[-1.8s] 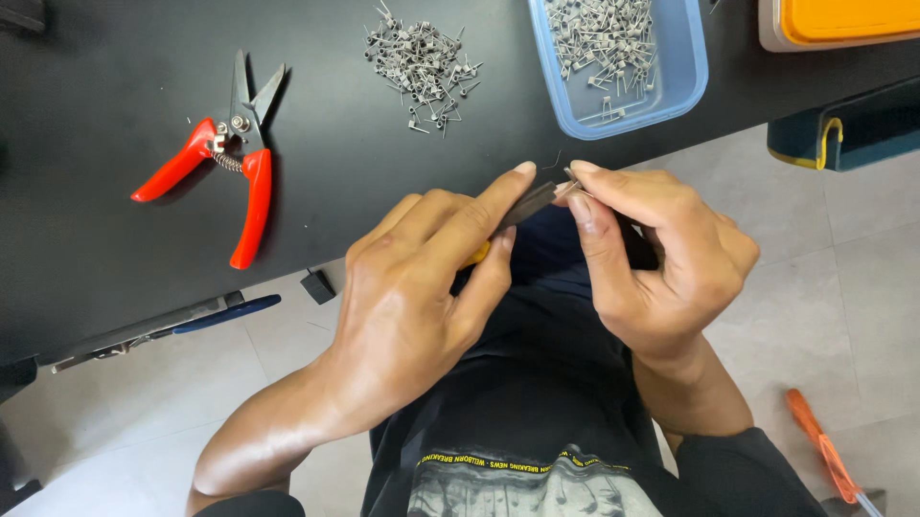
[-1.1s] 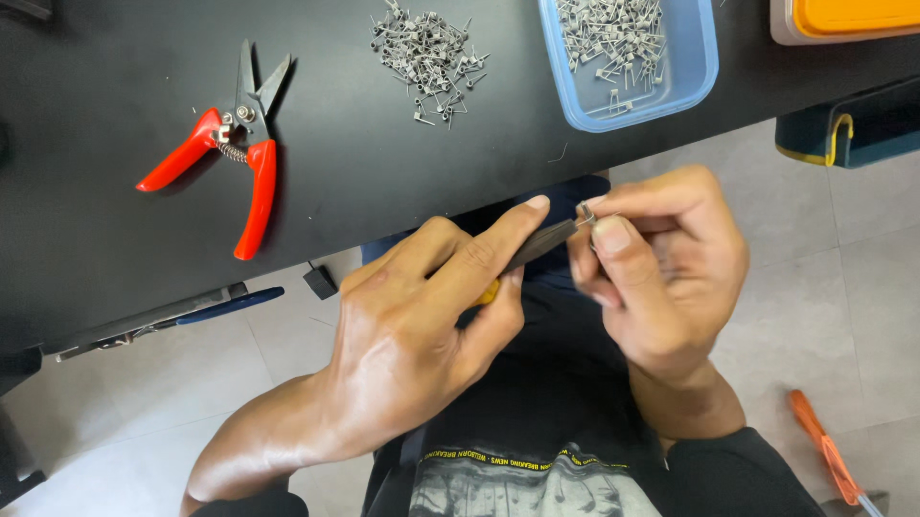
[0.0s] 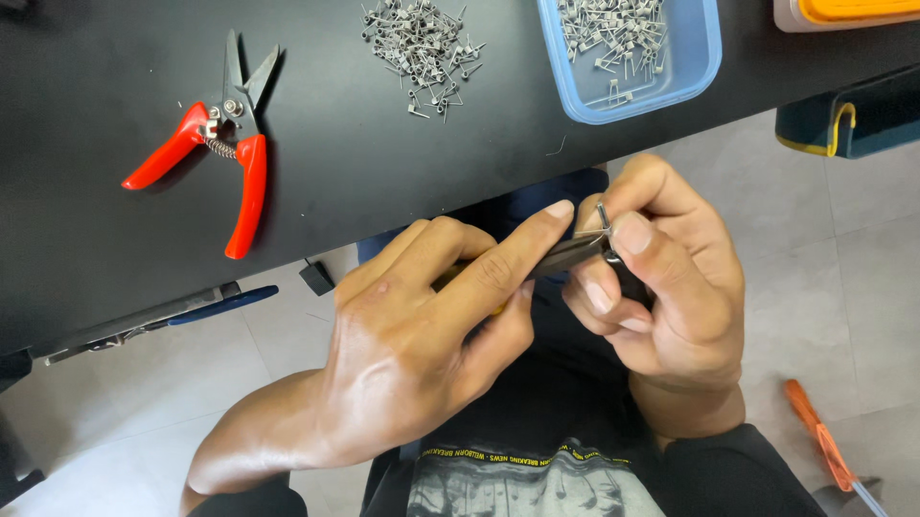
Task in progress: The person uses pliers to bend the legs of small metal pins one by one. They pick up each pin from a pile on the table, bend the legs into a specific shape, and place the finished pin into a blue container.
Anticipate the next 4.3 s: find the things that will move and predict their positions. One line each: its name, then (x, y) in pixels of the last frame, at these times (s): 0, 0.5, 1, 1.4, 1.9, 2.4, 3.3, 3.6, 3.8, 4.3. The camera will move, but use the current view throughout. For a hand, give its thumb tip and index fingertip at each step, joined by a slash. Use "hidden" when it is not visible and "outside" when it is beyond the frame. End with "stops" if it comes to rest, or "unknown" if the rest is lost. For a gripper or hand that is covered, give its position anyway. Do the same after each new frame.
yellow-handled pliers: (540, 267) (526, 250) (409, 183) (403, 123) (438, 196) (490, 230) (497, 256) (522, 252) (527, 258) (516, 253)
black-handled metal rod tool: (615, 258) (605, 202) (651, 144) (539, 152) (534, 187) (594, 223) (603, 236) (590, 243) (596, 250) (596, 211)
small metal spring pin: (604, 230) (597, 213) (644, 157) hidden hidden hidden hidden hidden hidden hidden
small metal spring pin: hidden hidden hidden hidden (505, 168) (545, 187) (596, 201) (584, 213) (589, 220) (591, 217)
left hand: (509, 256)/(554, 217) (496, 240)/(533, 196) (415, 176)/(430, 128) (414, 125)/(403, 122) (474, 191)/(457, 173) (480, 245)/(496, 175) (476, 254)/(504, 199) (498, 246)/(532, 194) (503, 250)/(536, 202) (481, 243)/(524, 195)
right hand: (623, 226)/(615, 236) (610, 215)/(627, 205) (670, 150)/(666, 177) (551, 162)/(530, 121) (524, 180)/(514, 163) (558, 203)/(574, 180) (623, 221)/(612, 197) (607, 224)/(606, 213) (605, 226)/(610, 222) (610, 205)/(612, 209)

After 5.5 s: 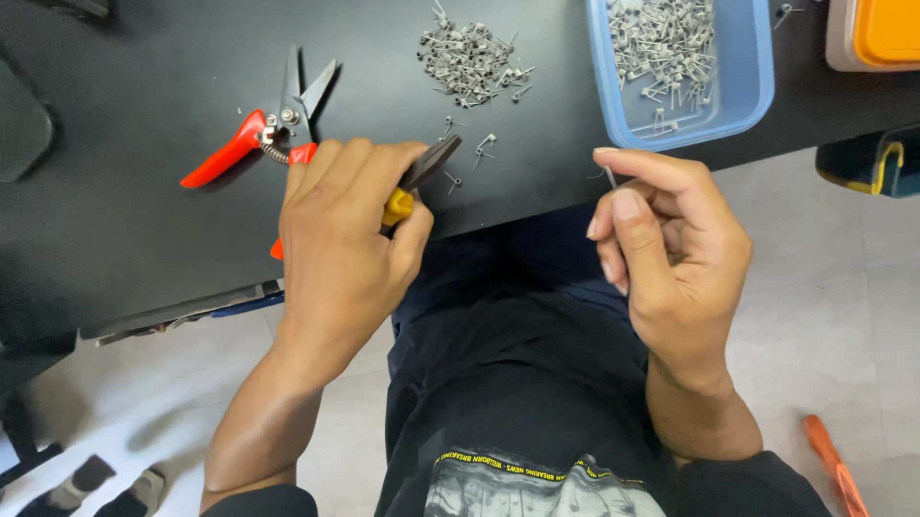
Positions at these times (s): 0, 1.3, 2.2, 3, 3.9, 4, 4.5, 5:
yellow-handled pliers: (411, 181) (480, 249) (532, 270) (544, 277) (551, 273) (551, 273) (446, 228) (244, 222)
red-handled snips: (283, 135) (283, 135) (283, 135) (283, 135) (283, 135) (283, 135) (283, 135) (292, 199)
black-handled metal rod tool: (612, 181) (567, 205) (603, 225) (617, 264) (631, 229) (632, 227) (684, 220) (704, 250)
small metal spring pin: hidden (558, 191) (600, 229) (614, 239) (623, 240) (624, 237) (673, 231) (730, 223)
left hand: (399, 198)/(428, 164) (511, 227)/(532, 194) (518, 271)/(543, 220) (522, 270)/(557, 229) (512, 257)/(564, 218) (523, 263)/(564, 218) (447, 218)/(463, 165) (282, 231)/(277, 170)
right hand: (620, 190)/(603, 160) (579, 207)/(570, 186) (615, 235)/(626, 218) (636, 255)/(638, 240) (640, 237)/(653, 235) (635, 245)/(658, 232) (701, 227)/(705, 237) (755, 233)/(737, 238)

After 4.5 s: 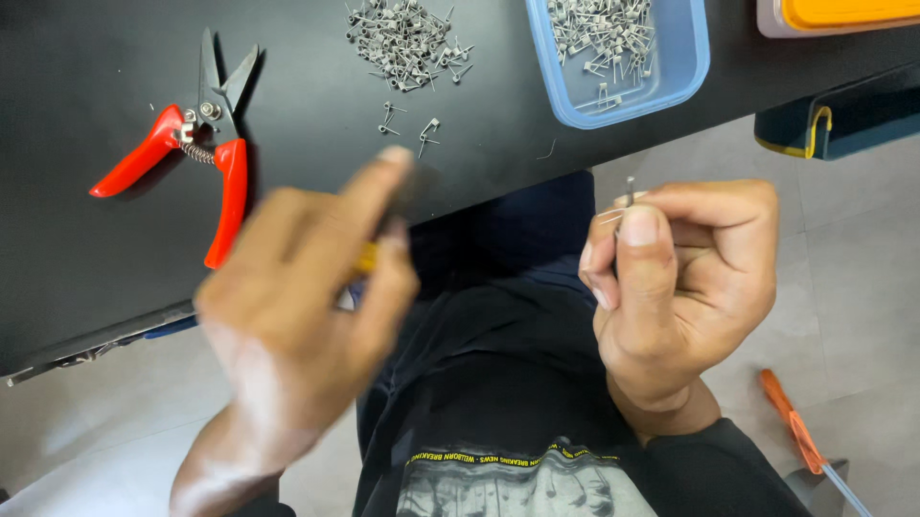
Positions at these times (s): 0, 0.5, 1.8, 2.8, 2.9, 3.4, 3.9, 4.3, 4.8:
yellow-handled pliers: (385, 227) (157, 237) (415, 310) (420, 246) (438, 273) (446, 222) (484, 246) (480, 268) (471, 263)
red-handled snips: (204, 132) (214, 206) (459, 252) (221, 157) stops
black-handled metal rod tool: (628, 201) (650, 231) (651, 233) (506, 235) (512, 239) (584, 206) (595, 242) (569, 258) (582, 246)
small metal spring pin: (618, 214) (673, 201) (676, 198) hidden hidden hidden hidden hidden hidden
small metal spring pin: (424, 139) (424, 139) (424, 139) (467, 190) (474, 194) (533, 172) (547, 196) (553, 221) (571, 204)
left hand: (386, 216)/(396, 157) (204, 243)/(193, 176) (490, 295)/(440, 203) (432, 195)/(425, 179) (456, 224)/(443, 190) (457, 238)/(469, 166) (477, 261)/(496, 195) (474, 267)/(499, 217) (450, 262)/(477, 215)
right hand: (645, 208)/(650, 217) (697, 211)/(681, 216) (709, 196)/(688, 211) (493, 199)/(455, 165) (498, 211)/(459, 170) (543, 174)/(540, 155) (560, 215)/(570, 196) (576, 227)/(569, 224) (601, 227)/(586, 207)

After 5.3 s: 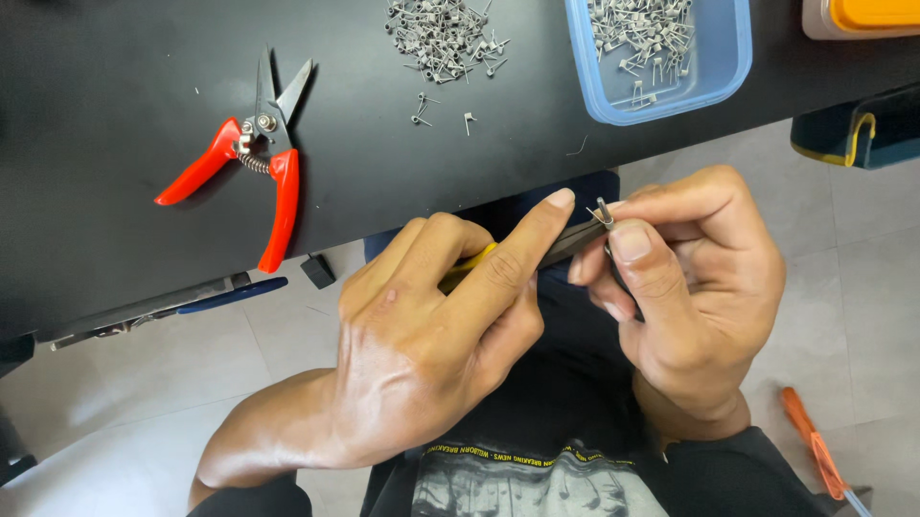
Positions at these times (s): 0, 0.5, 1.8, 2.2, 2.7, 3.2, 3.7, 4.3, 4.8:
yellow-handled pliers: (543, 256) (540, 264) (390, 306) (556, 289) (556, 293) (272, 200) (456, 148) (497, 214) (538, 240)
red-handled snips: (262, 141) (262, 141) (359, 229) (642, 285) (642, 285) (266, 146) (247, 125) stops
black-handled metal rod tool: (611, 247) (626, 257) (695, 247) (799, 193) (785, 194) (659, 212) (545, 182) (646, 225) (660, 239)
small metal spring pin: (604, 217) (619, 232) (727, 212) hidden hidden hidden hidden hidden hidden
small metal spring pin: (469, 119) (469, 119) (469, 119) (469, 119) (469, 119) (469, 119) (520, 144) (591, 179) (605, 197)
left hand: (510, 242)/(556, 203) (495, 245)/(556, 216) (275, 292)/(425, 206) (650, 353)/(630, 245) (652, 353)/(628, 236) (323, 182)/(263, 138) (487, 145)/(487, 142) (531, 225)/(535, 180) (527, 244)/(556, 178)
right hand: (626, 225)/(628, 222) (637, 220)/(617, 229) (758, 218)/(723, 228) (782, 215)/(739, 243) (774, 217)/(721, 235) (682, 167)/(707, 93) (557, 193)/(543, 167) (608, 181)/(606, 169) (626, 205)/(635, 183)

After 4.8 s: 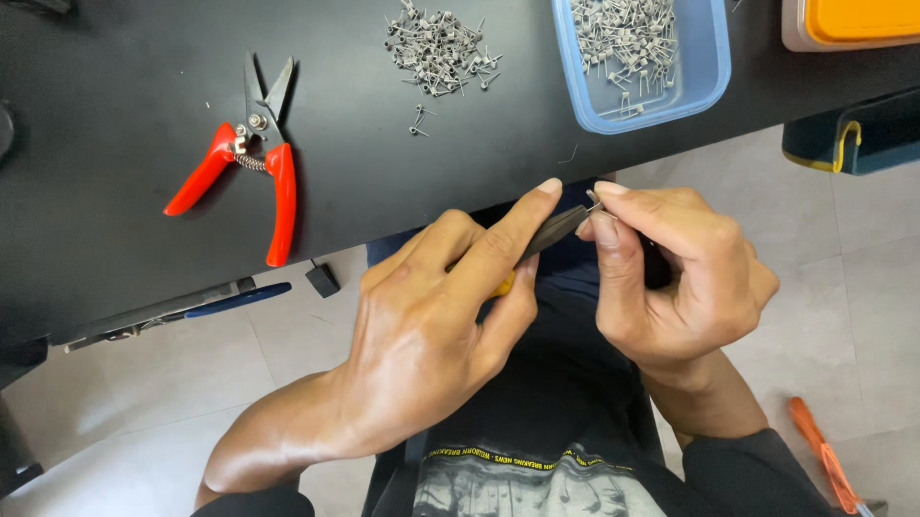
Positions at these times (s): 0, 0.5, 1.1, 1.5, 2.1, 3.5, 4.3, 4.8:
yellow-handled pliers: (529, 248) (513, 266) (526, 254) (546, 262) (538, 250) (448, 213) (508, 251) (508, 249)
black-handled metal rod tool: (645, 247) (615, 268) (603, 243) (617, 259) (613, 206) (521, 200) (614, 244) (582, 212)
small metal spring pin: (595, 207) (590, 237) (599, 215) (609, 229) (607, 217) hidden hidden hidden
small metal spring pin: (414, 131) (414, 131) (414, 131) (414, 131) (414, 131) (509, 203) (570, 208) (580, 213)
left hand: (519, 252)/(544, 189) (521, 266)/(549, 215) (511, 245)/(540, 204) (524, 253)/(561, 209) (511, 246)/(544, 193) (493, 214)/(488, 192) (497, 253)/(517, 201) (502, 250)/(520, 199)
right hand: (612, 214)/(621, 193) (610, 236)/(603, 241) (620, 231)/(625, 221) (626, 228)/(623, 231) (621, 217)/(631, 209) (516, 211)/(510, 185) (582, 213)/(592, 197) (590, 231)/(590, 210)

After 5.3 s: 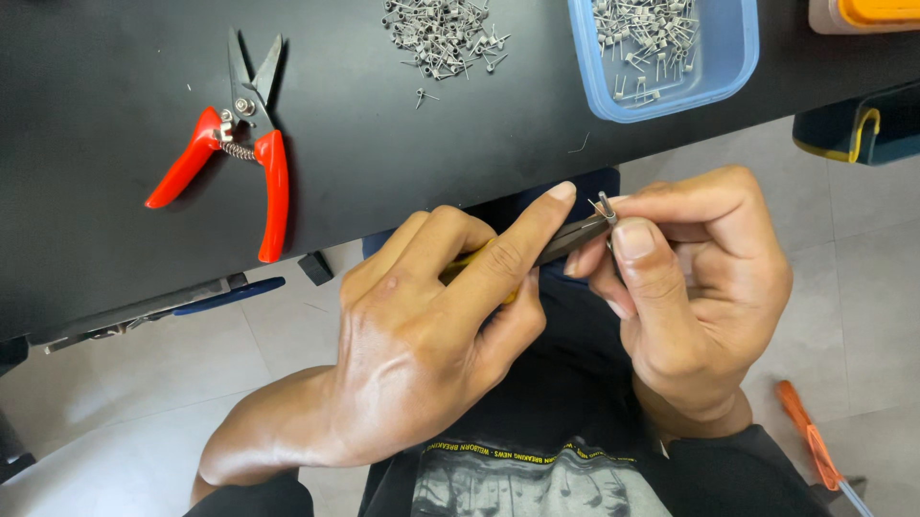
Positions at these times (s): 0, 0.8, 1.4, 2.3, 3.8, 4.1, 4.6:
yellow-handled pliers: (543, 253) (536, 257) (546, 252) (411, 91) (528, 248) (518, 263) (527, 254)
black-handled metal rod tool: (612, 241) (626, 248) (638, 207) (612, 144) (645, 247) (622, 263) (617, 236)
small metal spring pin: (605, 213) (619, 221) (631, 217) hidden hidden hidden hidden
small metal spring pin: (421, 93) (421, 93) (421, 93) hidden (596, 202) (602, 232) (612, 204)
left hand: (515, 243)/(559, 198) (495, 243)/(549, 199) (489, 231)/(559, 192) (420, 96)/(405, 95) (508, 251)/(539, 190) (510, 253)/(551, 208) (503, 246)/(545, 202)
right hand: (629, 223)/(630, 215) (639, 204)/(622, 218) (645, 210)/(656, 208) (624, 154)/(625, 99) (608, 208)/(628, 193) (621, 229)/(612, 234) (640, 221)/(636, 205)

